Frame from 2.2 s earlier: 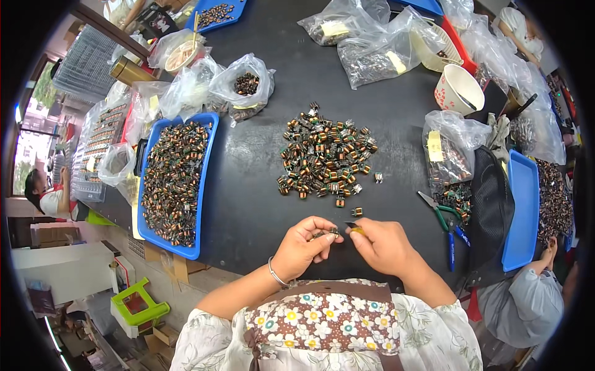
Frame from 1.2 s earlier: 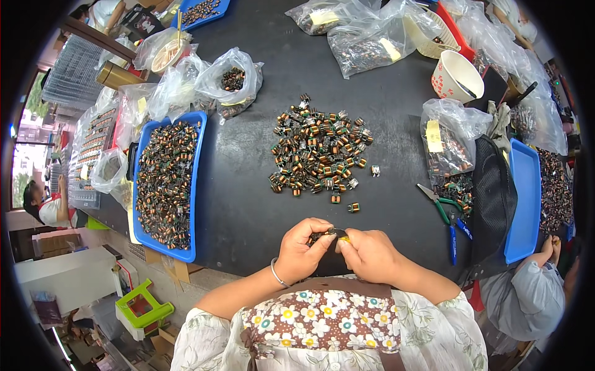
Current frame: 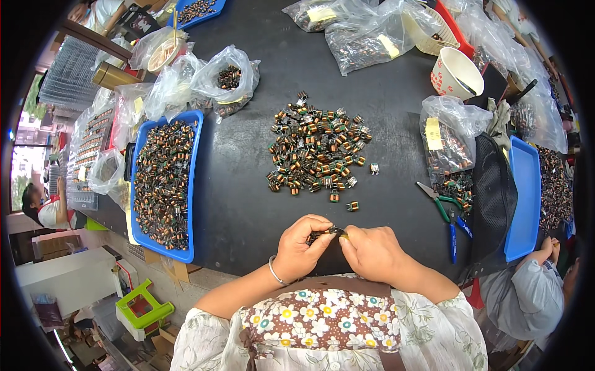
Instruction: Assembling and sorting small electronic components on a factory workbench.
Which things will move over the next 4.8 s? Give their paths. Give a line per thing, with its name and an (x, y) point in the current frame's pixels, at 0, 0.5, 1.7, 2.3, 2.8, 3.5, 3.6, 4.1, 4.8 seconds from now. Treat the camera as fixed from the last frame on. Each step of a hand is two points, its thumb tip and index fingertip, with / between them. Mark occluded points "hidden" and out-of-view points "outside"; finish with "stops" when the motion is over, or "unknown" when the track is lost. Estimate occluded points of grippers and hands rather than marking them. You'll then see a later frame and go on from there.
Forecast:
yellow utility knife: (342, 234) (345, 235) (348, 232) (356, 214) (367, 197) (368, 208) (367, 211) (365, 219) (364, 217)
small copper coil component: (331, 230) (328, 229) (327, 225) (330, 346) (140, 192) hidden hidden hidden hidden
small copper coil component: (352, 206) (352, 206) (352, 206) (352, 205) (352, 204) (350, 210) (347, 218) (344, 227) (344, 225)
small copper coil component: hidden hidden hidden hidden hidden (276, 184) (295, 194) (326, 229) (327, 230)
left hand: (329, 233)/(328, 226) (328, 233)/(327, 226) (328, 229)/(327, 222) (320, 343)/(327, 341) (136, 182)/(137, 171) (284, 190)/(270, 180) (298, 201)/(288, 191) (326, 236)/(333, 221) (329, 236)/(331, 225)
right hand: (344, 241)/(355, 242) (342, 242)/(344, 253) (345, 240)/(345, 251) (351, 222)/(350, 230) (365, 200)/(362, 201) (352, 218)/(355, 202) (349, 223)/(351, 210) (346, 235)/(346, 221) (345, 234)/(347, 221)

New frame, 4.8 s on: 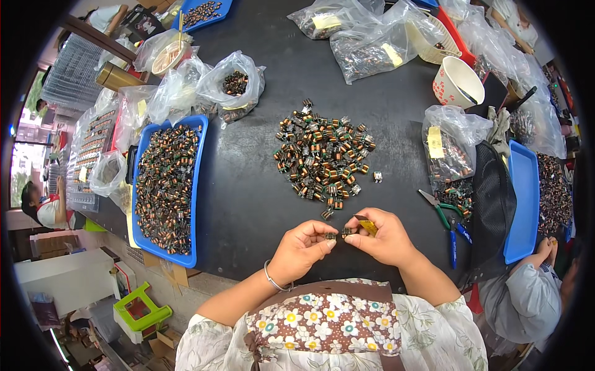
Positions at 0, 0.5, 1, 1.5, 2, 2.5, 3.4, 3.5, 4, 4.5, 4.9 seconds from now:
yellow utility knife: (367, 224) (367, 223) (344, 244) (345, 249) (364, 217) (361, 234) stops
small copper coil component: (348, 232) (356, 222) (357, 219) (357, 219) (359, 218) (344, 240) (343, 244) stops
left hand: (333, 243)/(334, 232) (333, 244)/(335, 235) (332, 242)/(331, 236) (332, 243)/(332, 234) (332, 241)/(333, 235) (334, 242)/(335, 238) (336, 245)/(340, 238) (336, 245)/(340, 238) (335, 245)/(336, 242) (335, 248)/(336, 244) unknown
right hand: (348, 240)/(351, 228) (357, 229)/(364, 219) (347, 251)/(353, 247) (345, 254)/(354, 256) (360, 226)/(364, 212) (348, 247)/(348, 232) (344, 252)/(348, 236) (344, 252)/(347, 236) (344, 248)/(345, 238) stops

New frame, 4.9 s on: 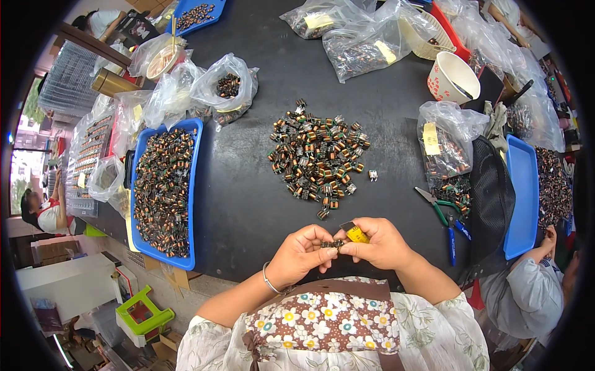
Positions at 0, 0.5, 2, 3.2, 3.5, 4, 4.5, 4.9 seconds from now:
yellow utility knife: (356, 234) (355, 235) (364, 193) (364, 196) (359, 212) (357, 224) (350, 227) (362, 221)
small copper coil component: (327, 245) (326, 246) hidden (308, 229) (314, 235) (321, 236) (329, 232) (327, 230)
right hand: (341, 247)/(338, 238) (341, 248)/(338, 239) (352, 198)/(358, 180) (353, 202)/(362, 196) (347, 218)/(350, 209) (349, 229)/(348, 217) (346, 231)/(347, 220) (347, 231)/(349, 225)

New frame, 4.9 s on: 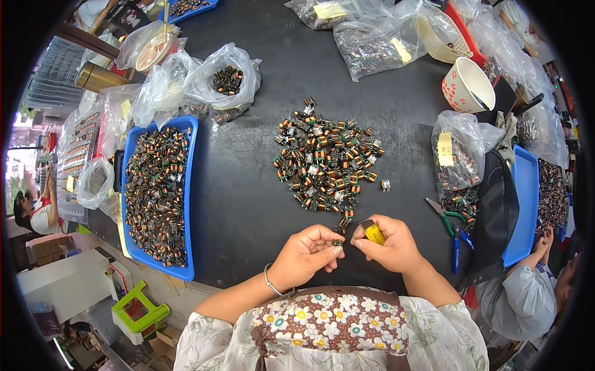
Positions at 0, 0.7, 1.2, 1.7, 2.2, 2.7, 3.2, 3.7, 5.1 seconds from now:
yellow utility knife: (373, 233) (368, 238) (378, 238) (374, 251) (371, 254) (372, 253) (363, 241) (349, 233) (368, 211)
small copper coil component: (337, 243) (336, 245) (359, 250) hidden hidden hidden hidden (356, 277) (350, 254)
left hand: (337, 248)/(341, 241) (340, 251)/(341, 242) (359, 254)/(365, 252) (358, 277)/(361, 275) (357, 277)/(353, 281) (354, 279)/(356, 282) (355, 287)/(363, 285) (353, 281)/(366, 278) (349, 256)/(357, 248)
right hand: (358, 243)/(359, 237) (354, 246)/(353, 234) (365, 250)/(358, 237) (366, 269)/(357, 260) (361, 275)/(360, 263) (361, 273)/(359, 264) (350, 251)/(344, 239) (343, 239)/(338, 217) (361, 219)/(366, 201)

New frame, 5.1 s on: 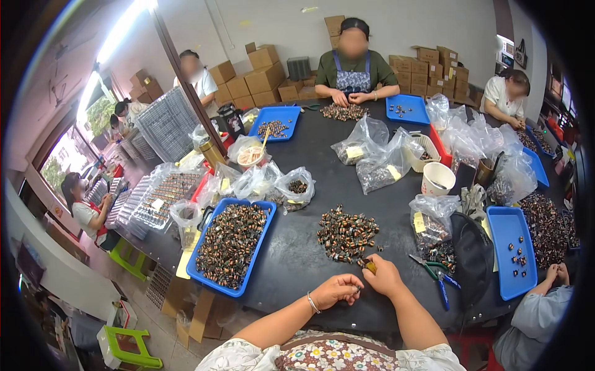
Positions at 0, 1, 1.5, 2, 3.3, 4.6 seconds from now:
right hand: (365, 271)/(369, 261) (363, 277)/(366, 269) stops

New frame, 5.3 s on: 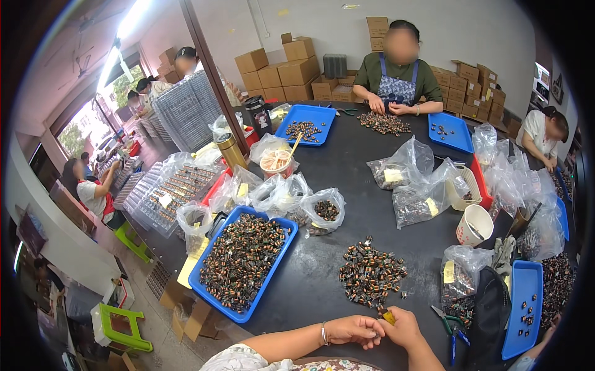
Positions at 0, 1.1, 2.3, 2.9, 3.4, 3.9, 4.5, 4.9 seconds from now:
yellow utility knife: (388, 316) (397, 306) (397, 306) (397, 306) (397, 306) (397, 298) (380, 320) (382, 319)
left hand: (375, 333)/(382, 334) (377, 340)/(384, 338) (375, 339)/(382, 337) (374, 341)/(381, 340) (361, 321)/(371, 322) (362, 316)/(373, 318) stops
right hand: (381, 321)/(385, 312) outside outside outside (404, 320)/(409, 317) (399, 308)/(403, 298) (384, 322)/(382, 320) (382, 321)/(384, 321)

